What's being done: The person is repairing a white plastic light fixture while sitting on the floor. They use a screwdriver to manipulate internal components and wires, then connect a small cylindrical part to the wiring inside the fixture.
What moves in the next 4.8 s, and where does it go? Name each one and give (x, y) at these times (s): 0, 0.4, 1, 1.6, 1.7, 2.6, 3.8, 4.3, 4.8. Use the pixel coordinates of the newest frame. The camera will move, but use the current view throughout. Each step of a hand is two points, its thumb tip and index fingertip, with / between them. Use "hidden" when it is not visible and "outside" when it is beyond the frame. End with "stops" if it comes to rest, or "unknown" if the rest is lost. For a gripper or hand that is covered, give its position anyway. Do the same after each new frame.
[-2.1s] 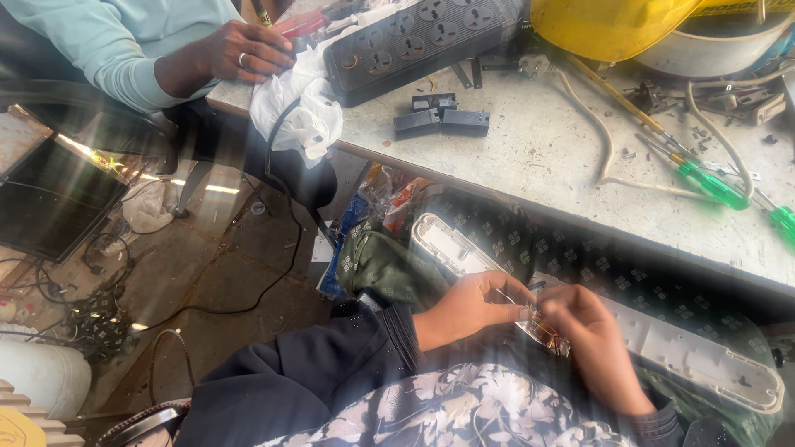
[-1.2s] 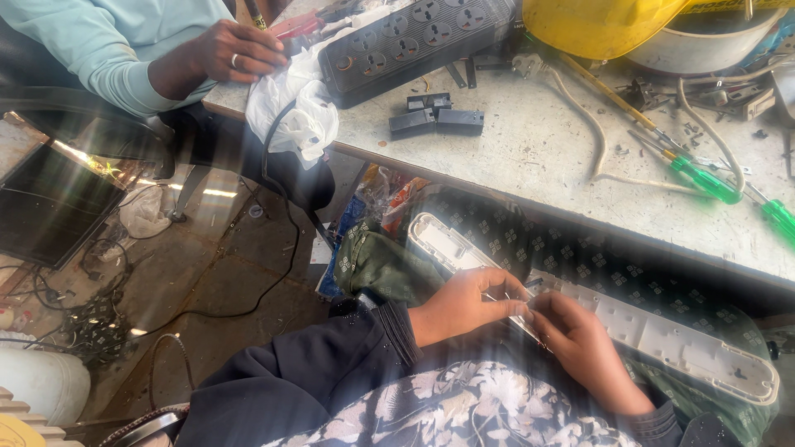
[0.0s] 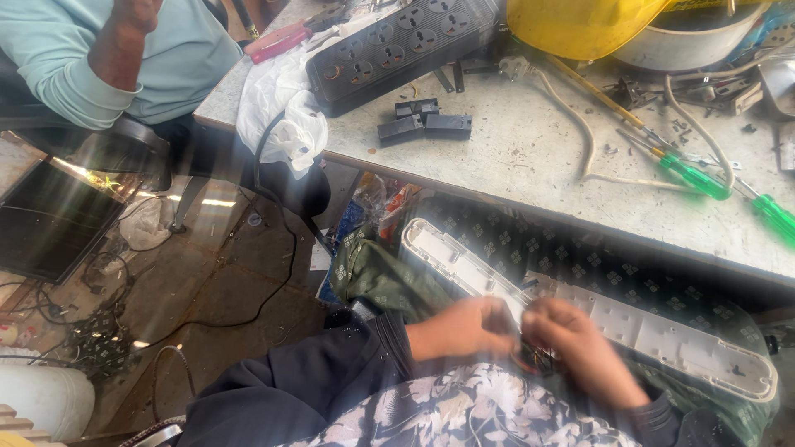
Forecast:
green-handled screwdriver: (763, 205) (763, 205) (763, 205) (763, 205) (763, 205) (763, 205) (763, 205) (763, 205) (745, 208)
white light fixture housing with circuit board: (478, 278) (472, 270) (480, 268) (484, 266) (485, 266) (474, 262) (476, 259) (475, 270) (462, 278)
small metal part with wires: (519, 329) (519, 292) (519, 302) (516, 306) (515, 303) (513, 302) (513, 292) (505, 293) (510, 303)
left hand: (514, 349)/(515, 335) (503, 302)/(507, 291) (512, 311)/(526, 275) (504, 303)/(508, 305) (503, 302)/(509, 304) (500, 300)/(503, 305) (500, 295)/(505, 296) (498, 298)/(501, 302) (503, 307)/(507, 304)
right hand: (534, 325)/(526, 327) (540, 315)/(538, 319) (522, 319)/(525, 289) (528, 317)/(530, 302) (528, 319)/(527, 307) (520, 314)/(528, 298) (520, 310)/(524, 284) (586, 278)/(595, 251) (758, 228)/(776, 219)

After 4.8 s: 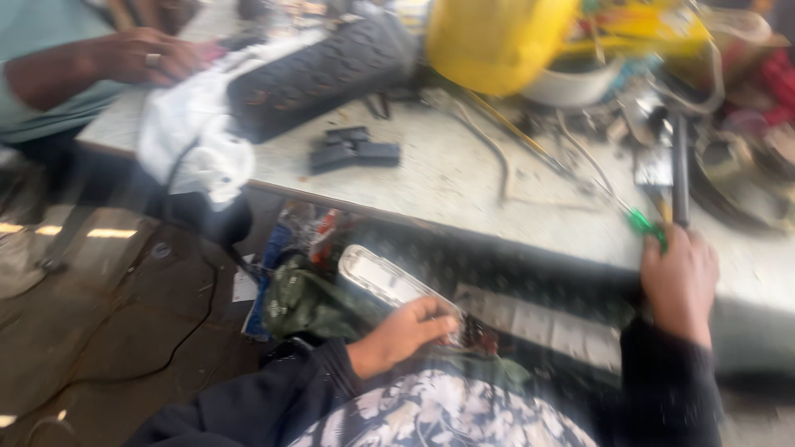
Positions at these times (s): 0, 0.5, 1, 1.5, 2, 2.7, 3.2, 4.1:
green-handled screwdriver: (638, 222) (632, 243) (634, 231) stops
white light fixture housing with circuit board: (412, 298) (410, 309) (407, 301) (427, 289) (423, 289) (423, 289) (424, 287) (416, 290)
left hand: (452, 323)/(456, 319) (454, 334)/(459, 328) (452, 331)/(454, 326) (450, 320)/(457, 320) (436, 310)/(443, 312) (441, 314)/(444, 321) stops
right hand: (649, 238)/(661, 231) (610, 244)/(625, 226) (462, 335)/(460, 315) (473, 331)/(465, 301) (469, 330)/(460, 290) (465, 328)/(463, 303) (468, 327)/(462, 299) (466, 326)/(458, 295)

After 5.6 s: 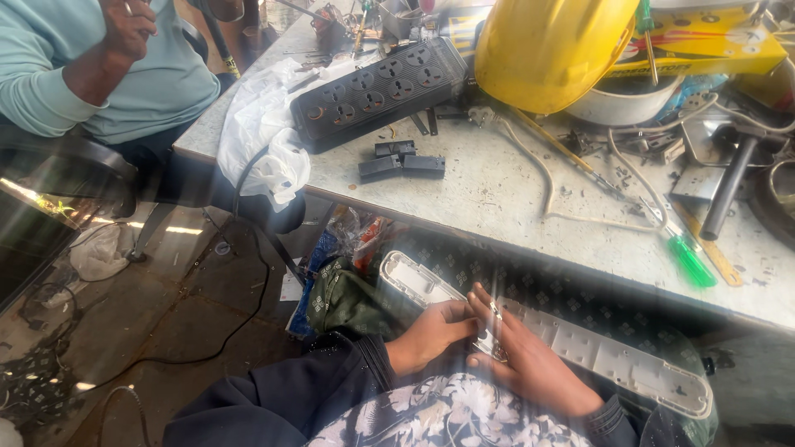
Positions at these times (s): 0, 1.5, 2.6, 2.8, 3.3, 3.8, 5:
white light fixture housing with circuit board: (445, 296) (448, 297) (445, 299) (444, 298) (448, 304) (458, 305) (439, 291)
small metal part with wires: (479, 318) (482, 307) (487, 310) (486, 306) (471, 300) (514, 297) (493, 306)
left hand: (478, 322)/(486, 321) (472, 310)/(477, 314) (482, 319)/(484, 323) (480, 317)/(482, 321) (465, 298)/(467, 290) (505, 300)/(508, 294) (489, 300)/(469, 313)
right hand: (469, 363)/(470, 289) (563, 319)/(542, 256) (532, 305)/(508, 273) (519, 313)/(500, 281) (483, 337)/(479, 304) (523, 313)/(525, 303) (497, 321)/(490, 316)

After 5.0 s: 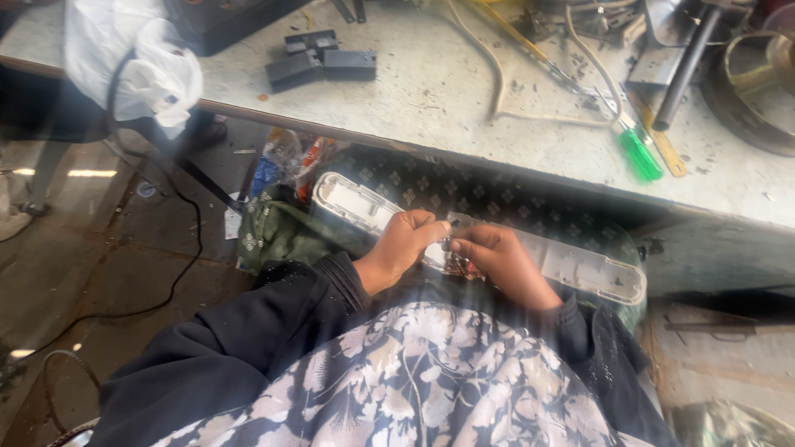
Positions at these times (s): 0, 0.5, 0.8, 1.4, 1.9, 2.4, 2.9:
white light fixture housing with circuit board: (393, 223) (398, 224) (399, 226) (400, 226) (402, 226) (413, 236) (411, 249)
small metal part with wires: (451, 232) (453, 226) (451, 218) (440, 208) (449, 226) (473, 225) (463, 234)
left hand: (446, 227)/(426, 243) (444, 228)/(449, 231) (442, 224)/(447, 217) (438, 216)/(445, 209) (439, 230)/(446, 228) (435, 189)/(443, 168) outside
right hand: (456, 247)/(449, 243) (462, 232)/(461, 221) (462, 240)/(461, 215) (460, 254)/(480, 191) (455, 269)/(460, 213) (475, 237)/(471, 213) (467, 243)/(464, 224)

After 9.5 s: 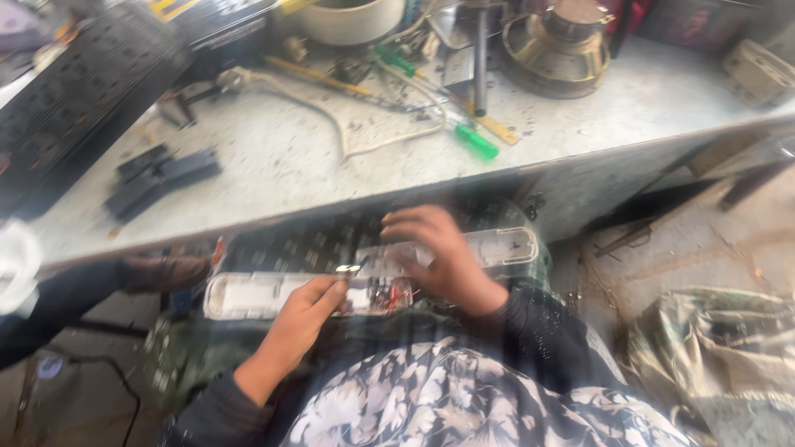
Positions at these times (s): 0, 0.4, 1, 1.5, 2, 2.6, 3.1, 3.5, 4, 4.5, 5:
green-handled screwdriver: (467, 135) (449, 125) (414, 187) (349, 260) (363, 219) (405, 119) stops
white light fixture housing with circuit board: (308, 296) (294, 300) (289, 278) (277, 286) (278, 287) (275, 284) (275, 289) (284, 263) (274, 284) stops
small metal part with wires: (348, 269) (328, 288) (327, 257) (304, 255) (317, 257) (324, 276) (335, 285) (350, 258) (332, 281) (325, 291) (342, 315)
left hand: (340, 287)/(353, 286) (323, 297)/(342, 302) (320, 269)/(330, 283) (302, 266)/(320, 264) (312, 271)/(329, 271) (323, 284)/(334, 298) (329, 290)/(337, 304) (338, 270)/(334, 257) (326, 291)/(321, 284) (312, 290)/(322, 306) (333, 325)/(342, 330)
right hand: (393, 253)/(390, 229) (456, 140)/(455, 118) (438, 202)/(417, 183) (371, 267)/(360, 253) (387, 229)/(373, 212) (347, 285)/(319, 273) (348, 289)/(340, 275) (361, 267)/(359, 252) (340, 289)/(334, 274) (350, 295)/(337, 281) (357, 332)/(351, 316)

